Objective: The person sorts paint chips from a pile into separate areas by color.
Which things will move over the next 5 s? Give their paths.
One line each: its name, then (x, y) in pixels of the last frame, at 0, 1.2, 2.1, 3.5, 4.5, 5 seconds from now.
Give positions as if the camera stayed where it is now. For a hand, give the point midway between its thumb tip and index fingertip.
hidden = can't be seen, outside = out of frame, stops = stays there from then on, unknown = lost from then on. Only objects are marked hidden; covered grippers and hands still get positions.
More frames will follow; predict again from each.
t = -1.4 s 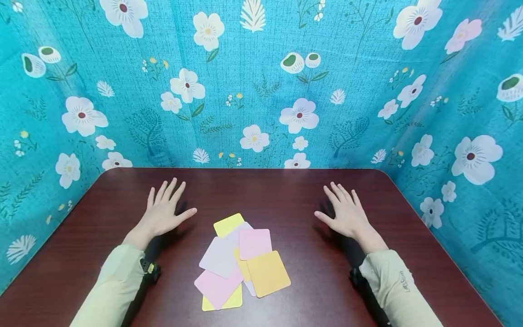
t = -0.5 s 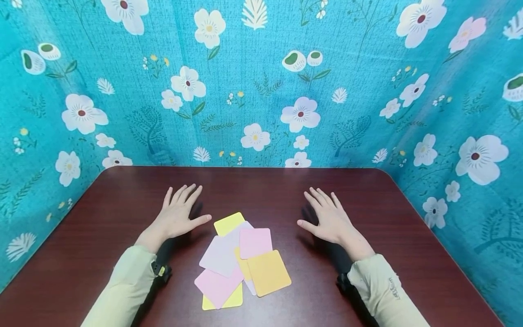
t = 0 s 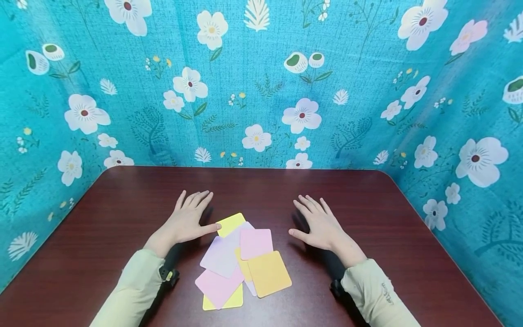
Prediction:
pink paint chip: (257, 243) (257, 243) (256, 243) (262, 226) (271, 213) (272, 206)
left hand: (220, 210) (240, 231) (251, 245) (256, 229) (266, 215) (268, 208)
right hand: (297, 216) (276, 235) (270, 242) (275, 230) (283, 215) (284, 208)

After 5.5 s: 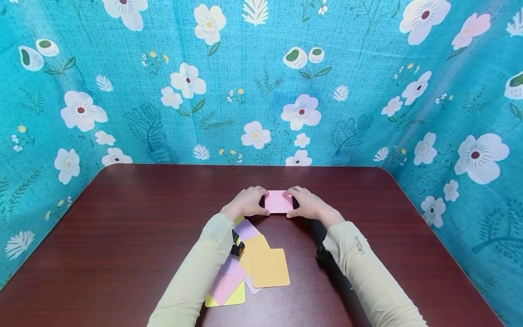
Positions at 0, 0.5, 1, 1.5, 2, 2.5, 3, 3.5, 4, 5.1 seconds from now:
pink paint chip: (279, 202) (283, 199) (287, 197) stops
left hand: (273, 203) (279, 202) (283, 200) (284, 201) (284, 202) (279, 201) (272, 208) (266, 213) (265, 221) (264, 244)
right hand: (289, 205) (294, 203) (299, 201) (301, 200) (301, 200) (300, 201) (295, 208) (296, 211) (293, 221) (282, 248)

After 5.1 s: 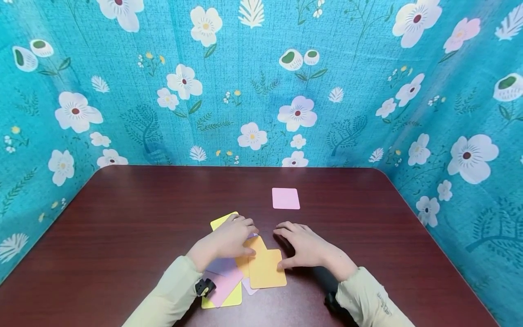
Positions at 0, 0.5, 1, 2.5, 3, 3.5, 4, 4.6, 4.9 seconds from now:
orange paint chip: (267, 269) (267, 269) (267, 268) (275, 252) (282, 242) (285, 232) (288, 226) stops
left hand: (260, 245) (260, 261) (262, 269) (269, 255) (276, 244) (279, 235) stops
right hand: (279, 249) (278, 262) (279, 268) (288, 253) (295, 242) (298, 233) (302, 230) stops

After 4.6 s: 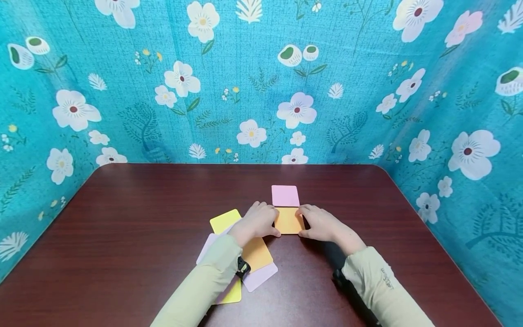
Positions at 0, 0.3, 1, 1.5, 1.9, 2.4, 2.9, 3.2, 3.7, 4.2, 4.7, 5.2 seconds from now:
orange paint chip: (255, 254) (255, 254) (255, 254) (255, 254) (255, 254) (252, 256) (251, 253) (253, 253) (257, 249) (264, 242) (270, 234) (275, 228)
left hand: (281, 231) (281, 231) (279, 225) (267, 231) (259, 243) (251, 260) (248, 257) (250, 256) (254, 252) (259, 246) (266, 236) (270, 228)
right hand: (302, 225) (301, 226) (296, 224) (286, 231) (277, 241) (268, 249) (264, 251) (264, 251) (268, 247) (277, 243) (285, 237) (289, 231)

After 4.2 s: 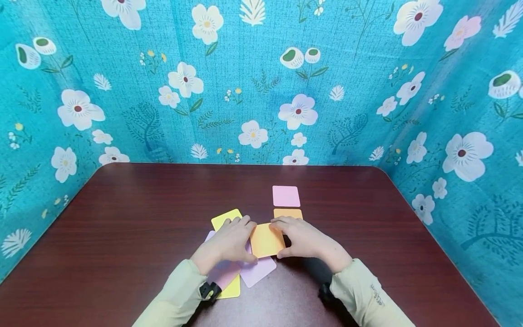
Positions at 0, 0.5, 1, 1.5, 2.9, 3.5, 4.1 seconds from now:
orange paint chip: (266, 240) (272, 233) (277, 227) (285, 221) (287, 220) stops
left hand: (260, 245) (267, 236) (271, 228) (279, 224) (282, 226) (267, 227) (256, 239)
right hand: (278, 242) (286, 237) (289, 231) (296, 225) (300, 224) (288, 228) (276, 243)

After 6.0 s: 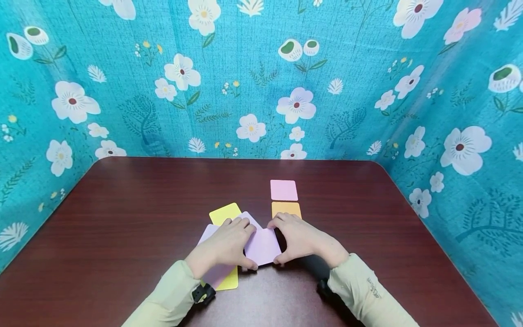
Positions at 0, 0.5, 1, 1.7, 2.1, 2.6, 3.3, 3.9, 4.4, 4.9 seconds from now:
lavender paint chip: (261, 247) (272, 243) (285, 245) (293, 245) (293, 245) (292, 249) stops
lavender paint chip: (248, 219) (248, 219) (248, 219) (248, 219) (248, 219) (248, 219) (241, 231) (241, 230) (245, 231) (245, 230)
left hand: (260, 250) (265, 248) (277, 250) (286, 253) (285, 253) (274, 246) (245, 238) (242, 238) (244, 238) (246, 239)
right hand: (276, 245) (286, 242) (299, 246) (307, 248) (307, 249) (294, 243) (275, 239) (261, 231) stops

